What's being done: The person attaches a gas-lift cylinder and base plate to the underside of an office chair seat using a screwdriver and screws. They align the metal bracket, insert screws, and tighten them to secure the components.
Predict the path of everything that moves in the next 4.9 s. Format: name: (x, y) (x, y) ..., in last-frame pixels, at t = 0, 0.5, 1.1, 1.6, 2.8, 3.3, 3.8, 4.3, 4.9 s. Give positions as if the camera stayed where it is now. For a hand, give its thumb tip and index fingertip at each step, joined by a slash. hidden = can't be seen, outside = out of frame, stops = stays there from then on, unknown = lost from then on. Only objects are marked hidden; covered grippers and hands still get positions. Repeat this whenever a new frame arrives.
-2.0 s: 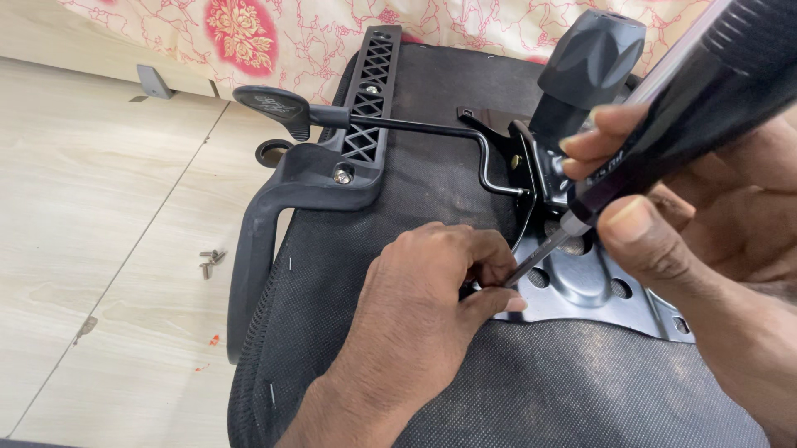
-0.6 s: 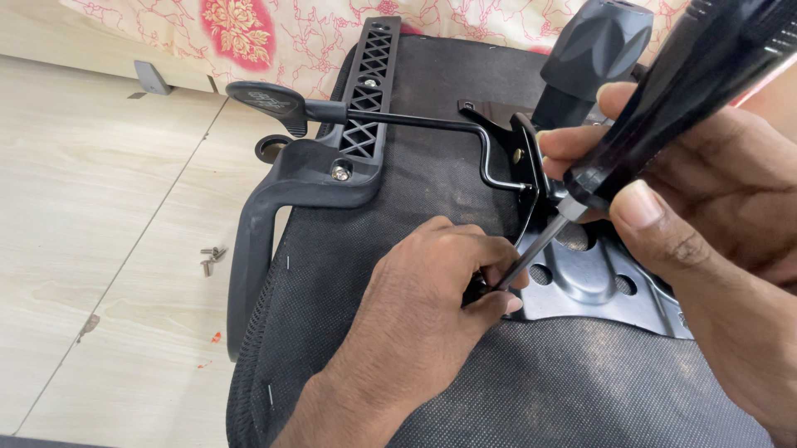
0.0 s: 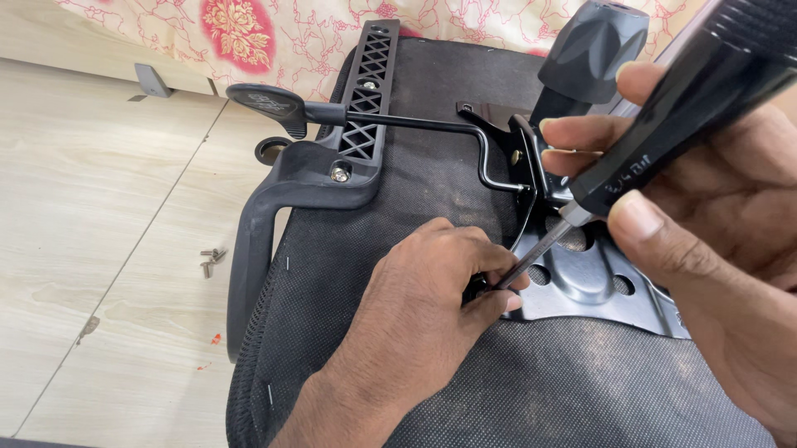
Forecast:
black-handled screwdriver: (635, 157) (637, 160) (642, 180) (643, 173) (631, 166) (637, 165) (641, 172) (646, 182) (647, 170)
left hand: (522, 307)/(515, 284) (522, 302)/(513, 285) (520, 307)/(513, 288) (513, 312)/(516, 291) (513, 310)/(518, 292) (510, 314)/(514, 297) (507, 316)/(517, 293) (513, 316)/(515, 291) (513, 312)/(517, 289)
right hand: (622, 197)/(630, 101) (608, 200)/(626, 121) (597, 226)/(617, 147) (607, 220)/(614, 146) (625, 201)/(614, 126) (629, 203)/(616, 113) (598, 212)/(606, 141) (592, 215)/(617, 145) (595, 214)/(618, 140)

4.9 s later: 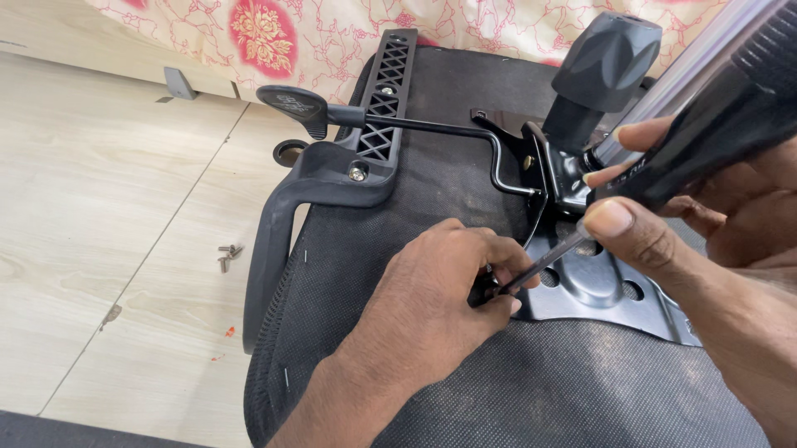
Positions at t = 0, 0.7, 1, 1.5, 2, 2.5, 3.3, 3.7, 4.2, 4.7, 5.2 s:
black-handled screwdriver: (655, 172) (646, 160) (644, 167) (635, 166) (620, 149) (610, 151) (617, 160) (624, 158) (617, 158) (621, 169) (648, 174)
brass-colored screw: (491, 294) (492, 295) (492, 295) (496, 299) (500, 304) (504, 308) (504, 308) (501, 309) hidden hidden hidden
left hand: (520, 310)/(525, 289) (521, 315)/(527, 292) (522, 313)/(527, 290) (526, 307)/(528, 290) (530, 301)/(527, 279) (541, 301)/(525, 281) (556, 293)/(533, 249) (537, 274)/(536, 263) (527, 315)/(532, 276) (525, 313)/(527, 279) (520, 316)/(524, 277)
right hand: (603, 214)/(627, 143) (633, 204)/(639, 124) (616, 202)/(634, 138) (579, 204)/(606, 147) (612, 185)/(601, 138) (575, 201)/(573, 160) (557, 212)/(583, 158) (602, 196)/(596, 120) (597, 210)/(603, 138) (623, 202)/(610, 119) (611, 209)/(616, 149)

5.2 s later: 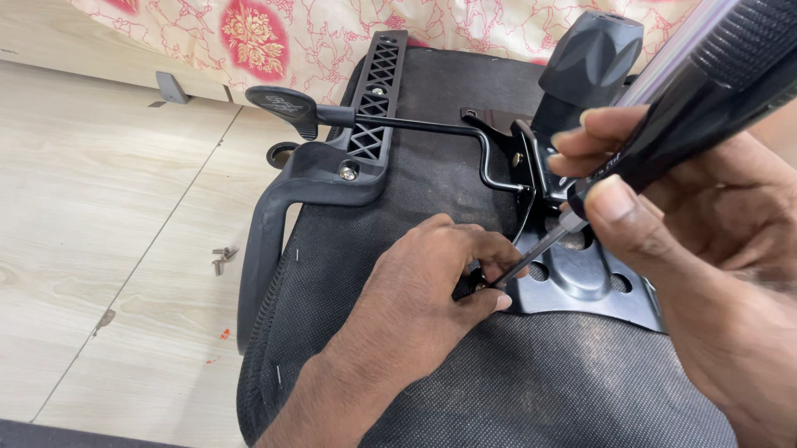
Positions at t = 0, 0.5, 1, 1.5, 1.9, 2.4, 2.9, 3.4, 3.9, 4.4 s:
right hand: (594, 197)/(598, 139) (594, 202)/(601, 134) (575, 209)/(593, 144) (586, 197)/(606, 128) (583, 198)/(606, 133) (574, 207)/(604, 134) (576, 214)/(604, 128) (580, 214)/(593, 135) (583, 216)/(595, 125) (575, 213)/(591, 145)

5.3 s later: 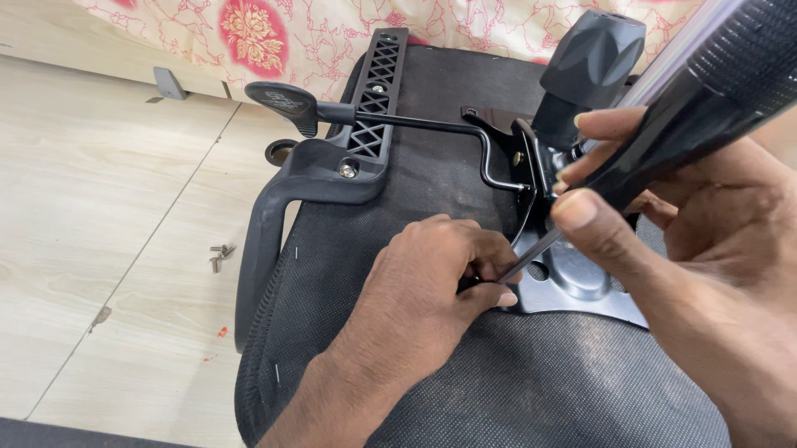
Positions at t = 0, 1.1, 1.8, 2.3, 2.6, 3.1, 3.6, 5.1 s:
black-handled screwdriver: (630, 169) (611, 159) (626, 173) (632, 167) (623, 167) (626, 167) (622, 166) (629, 175)
right hand: (563, 209)/(594, 136) (595, 199)/(611, 113) (591, 219)/(594, 127) (581, 206)/(601, 121) (581, 211)/(586, 125) (561, 213)/(586, 156) (575, 200)/(590, 149) (536, 206)/(597, 166)

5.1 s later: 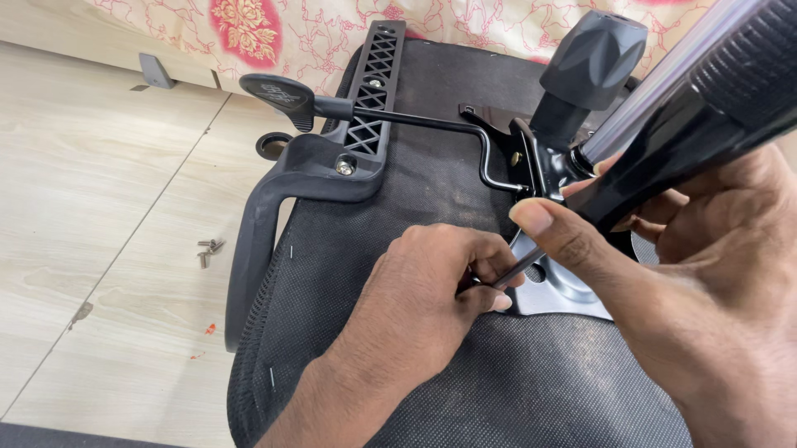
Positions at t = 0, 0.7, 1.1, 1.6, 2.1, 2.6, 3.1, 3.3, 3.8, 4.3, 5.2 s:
black-handled screwdriver: (630, 183) (659, 225) (633, 210) (600, 175) (631, 164) (634, 177) (629, 165) (615, 166) (611, 181) (601, 182) (613, 205)
left hand: (504, 303)/(512, 287) (522, 308)/(512, 287) (514, 308)/(507, 291) (516, 305)/(506, 288) (514, 309)/(508, 295) (511, 309)/(514, 297) (512, 314)/(512, 298) (510, 314)/(511, 297) (511, 314)/(513, 294) (512, 314)/(515, 295) (511, 305)/(506, 291)
right hand: (537, 211)/(599, 173) (616, 151)/(590, 138) outside outside/(700, 31) outside/(743, 25) outside (581, 125)/(636, 61) (582, 179)/(588, 167) (552, 219)/(614, 112) (560, 242)/(583, 136) (551, 238)/(571, 212)

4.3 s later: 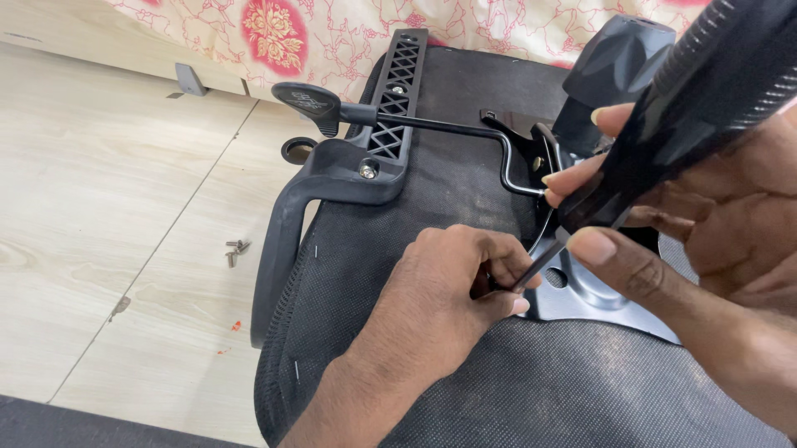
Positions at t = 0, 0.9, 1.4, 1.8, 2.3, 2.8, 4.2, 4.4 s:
black-handled screwdriver: (623, 178) (636, 203) (646, 190) (636, 193) (637, 189) (652, 196) (640, 188) (644, 190)
left hand: (530, 311)/(533, 292) (529, 302)/(524, 289) (524, 294)/(532, 285) (538, 317)/(528, 289) (533, 313)/(524, 288) (527, 311)/(528, 285) (531, 315)/(527, 289) (534, 310)/(526, 289)
right hand: (580, 238)/(605, 132) (570, 235)/(592, 209) (620, 232)/(619, 148) (581, 237)/(606, 235) (613, 235)/(609, 144) (583, 228)/(610, 174) (568, 234)/(603, 193) (578, 230)/(606, 165)

